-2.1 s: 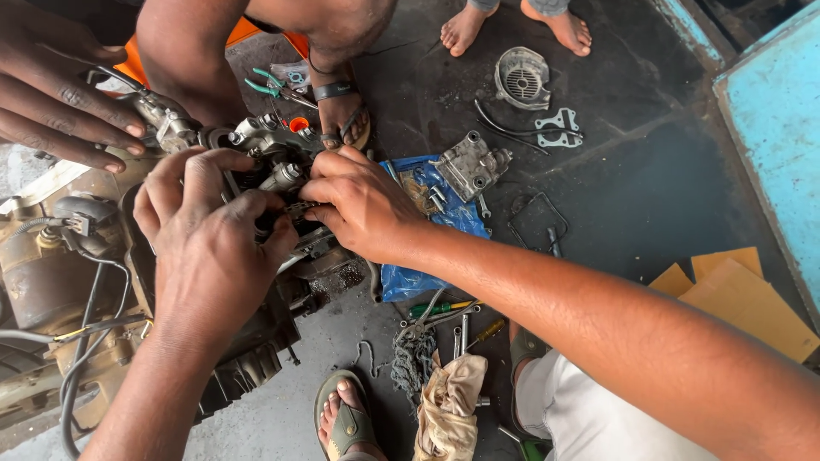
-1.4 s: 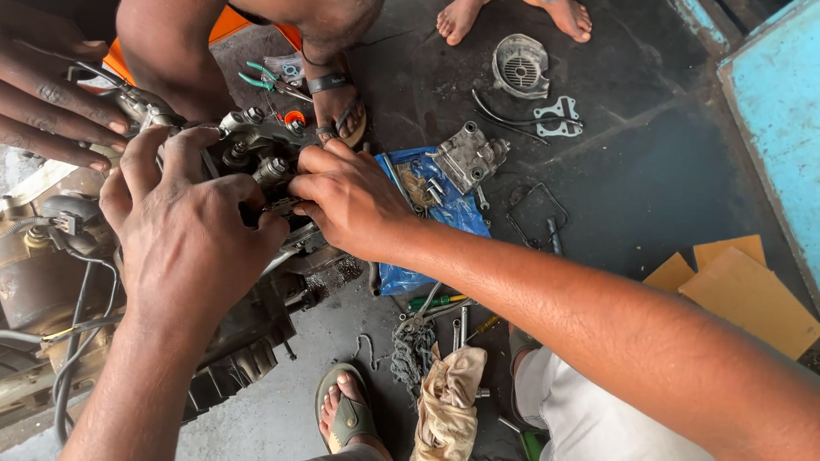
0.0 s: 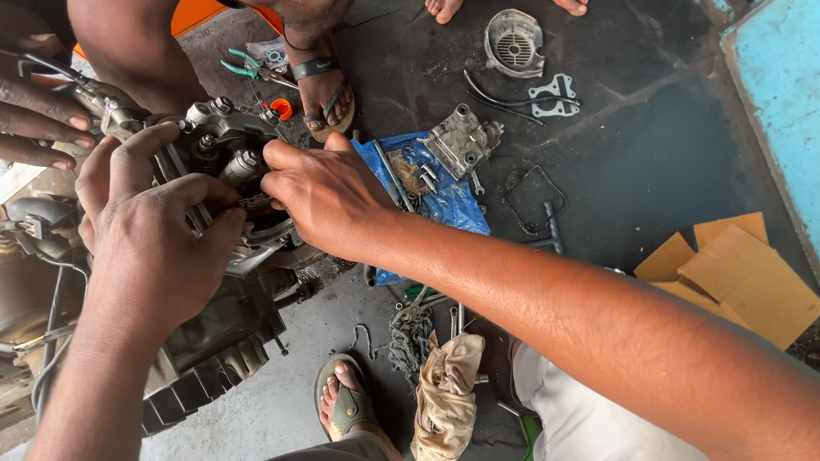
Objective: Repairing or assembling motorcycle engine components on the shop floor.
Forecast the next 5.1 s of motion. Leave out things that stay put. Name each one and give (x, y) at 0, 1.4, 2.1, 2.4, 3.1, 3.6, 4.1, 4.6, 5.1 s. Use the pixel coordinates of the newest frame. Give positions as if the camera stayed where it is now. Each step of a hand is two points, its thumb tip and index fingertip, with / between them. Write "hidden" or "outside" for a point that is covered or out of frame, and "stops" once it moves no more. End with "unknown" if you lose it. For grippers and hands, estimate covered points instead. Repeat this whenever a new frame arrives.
left hand: (235, 227)/(227, 201) (242, 218)/(239, 193) (242, 222)/(235, 196) (243, 223)/(233, 198) (248, 226)/(245, 202) (253, 220)/(241, 189) (257, 222)/(239, 196) (243, 222)/(227, 196) (253, 223)/(237, 197)
right hand: (291, 194)/(298, 208) (281, 193)/(286, 196) (283, 187)/(291, 198) (280, 190)/(280, 195) (275, 198)/(271, 195) (280, 192)/(271, 192) (277, 193)/(275, 187) (282, 189)/(288, 192) (280, 193)/(274, 186)

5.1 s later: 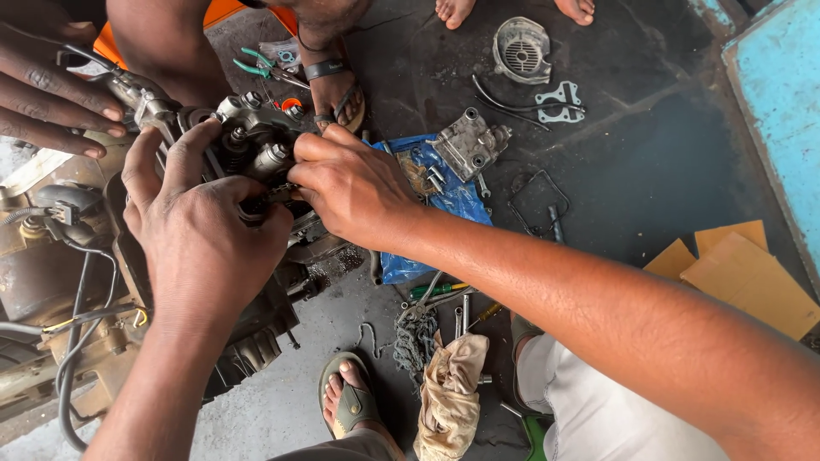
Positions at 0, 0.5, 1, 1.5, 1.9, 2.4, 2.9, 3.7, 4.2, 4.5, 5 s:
left hand: (277, 219)/(262, 193) (270, 216)/(258, 191) (269, 216)/(263, 195) (264, 212)/(249, 211) (260, 213)/(255, 193) (268, 214)/(264, 194) (270, 211)/(266, 193) (276, 213)/(267, 193) (269, 218)/(265, 191) (265, 221)/(262, 188) (273, 214)/(263, 186)
right hand: (304, 191)/(299, 184) (301, 194)/(303, 188) (304, 192)/(310, 192) (311, 186)/(317, 196) (309, 188)/(316, 197) (298, 197)/(298, 192) (299, 195)/(292, 183) (298, 192)/(288, 184) (307, 195)/(304, 182) (315, 195)/(315, 180) (302, 194)/(304, 181)

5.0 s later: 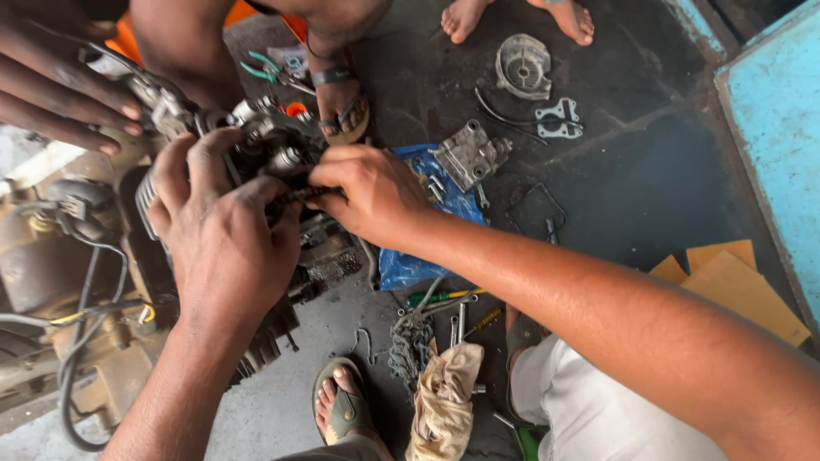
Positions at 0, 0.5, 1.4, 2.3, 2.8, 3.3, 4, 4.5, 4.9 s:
cam sprocket with timing chain: (300, 196) (312, 193) (314, 194) (317, 193) (316, 193) (314, 193) (316, 193) (319, 190) (325, 190)
left hand: (288, 216)/(280, 189) (297, 212)/(288, 189) (290, 211)/(292, 184) (303, 204)/(281, 182) (292, 203)/(286, 185) (294, 203)/(289, 186) (297, 200)/(296, 178) (301, 194)/(300, 187) (324, 198)/(306, 180)

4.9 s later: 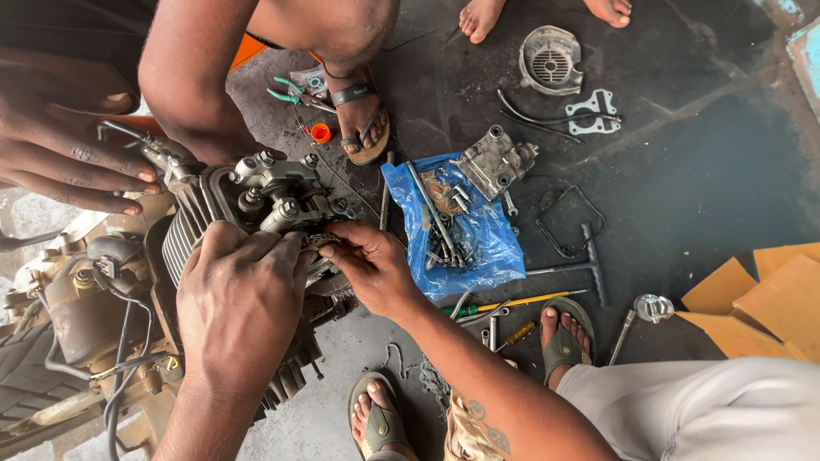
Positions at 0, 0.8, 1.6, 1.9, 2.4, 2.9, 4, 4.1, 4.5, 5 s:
cam sprocket with timing chain: (319, 241) (319, 245) (319, 244) (320, 242) (321, 242) (308, 242) (298, 242) (300, 240) (305, 235) (306, 231)
left hand: (309, 258)/(293, 239) (300, 266)/(298, 243) (291, 257)/(289, 246) (288, 256)/(287, 246) (297, 253)/(287, 244) (287, 249)/(280, 243) (255, 238)/(220, 205) (276, 245)/(227, 216) (288, 247)/(261, 236) (271, 237)/(255, 235)
right hand: (324, 250)/(321, 234) (328, 249)/(321, 239) (335, 244)/(327, 231) (335, 243)/(329, 229) (344, 239)/(347, 229) (318, 235)/(322, 214) (324, 224)/(327, 211) (324, 223)/(327, 210) (327, 220)/(325, 206) (322, 216)/(328, 207)

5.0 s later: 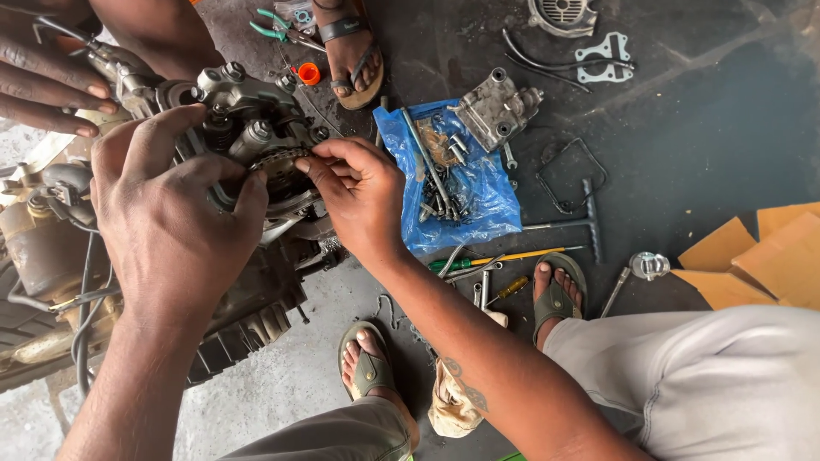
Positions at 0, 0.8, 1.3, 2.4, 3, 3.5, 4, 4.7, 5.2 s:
cam sprocket with timing chain: (278, 163) (262, 178) stops
left hand: (246, 181)/(228, 178) (109, 161)/(99, 156) (35, 188)/outside (55, 222)/(40, 213) (40, 269)/(12, 276) (137, 246)/(119, 231) (202, 252)/(184, 220) stops
right hand: (304, 162)/(311, 152) (350, 167)/(355, 171) (325, 238)/(341, 239) (426, 317)/(432, 306) (415, 332)/(420, 314) (448, 319)/(445, 311) (435, 326)/(438, 311) (439, 321)/(439, 311) (443, 320)/(442, 311)

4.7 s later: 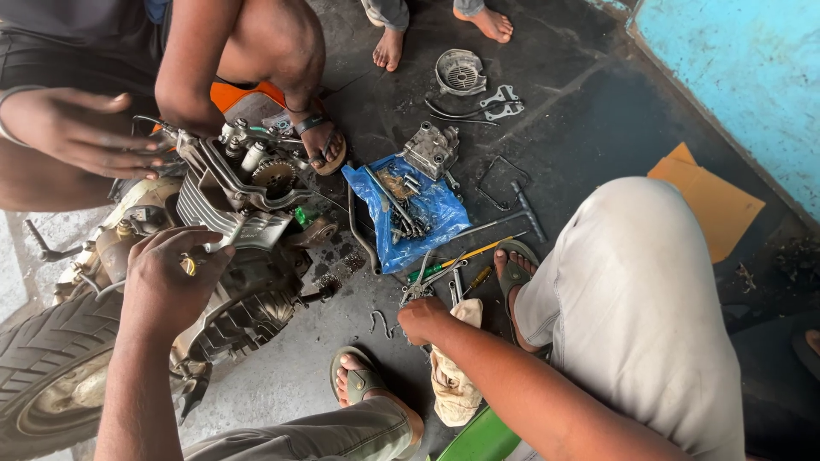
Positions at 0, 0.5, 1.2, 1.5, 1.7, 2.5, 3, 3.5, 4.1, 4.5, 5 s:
cam sprocket with timing chain: (273, 177) (273, 177) (273, 177) (273, 177) (273, 177) (273, 177) (273, 177) (288, 159) (286, 163) (284, 168) (281, 167)
short yellow-handled screwdriver: (479, 278) (479, 278) (479, 278) hidden hidden hidden (315, 202) (298, 192) (294, 181) stops
left hand: (229, 252)/(216, 239) (231, 252)/(217, 236) (224, 249)/(209, 230) (231, 242)/(220, 219) (240, 221)/(230, 204) (255, 187)/(243, 176) (262, 189)/(251, 185) (254, 189)/(249, 189) (251, 191)/(248, 186) (261, 188)/(246, 189) (258, 188)/(244, 186)
right hand: (418, 334)/(417, 327) (421, 333)/(420, 327) (438, 328)/(440, 323) (474, 300)/(473, 299) (467, 304)/(466, 304) (454, 298)/(458, 298) (317, 216)/(323, 227) (299, 211)/(294, 222) (292, 206)/(297, 192) (292, 214)/(304, 179) (288, 214)/(300, 178)

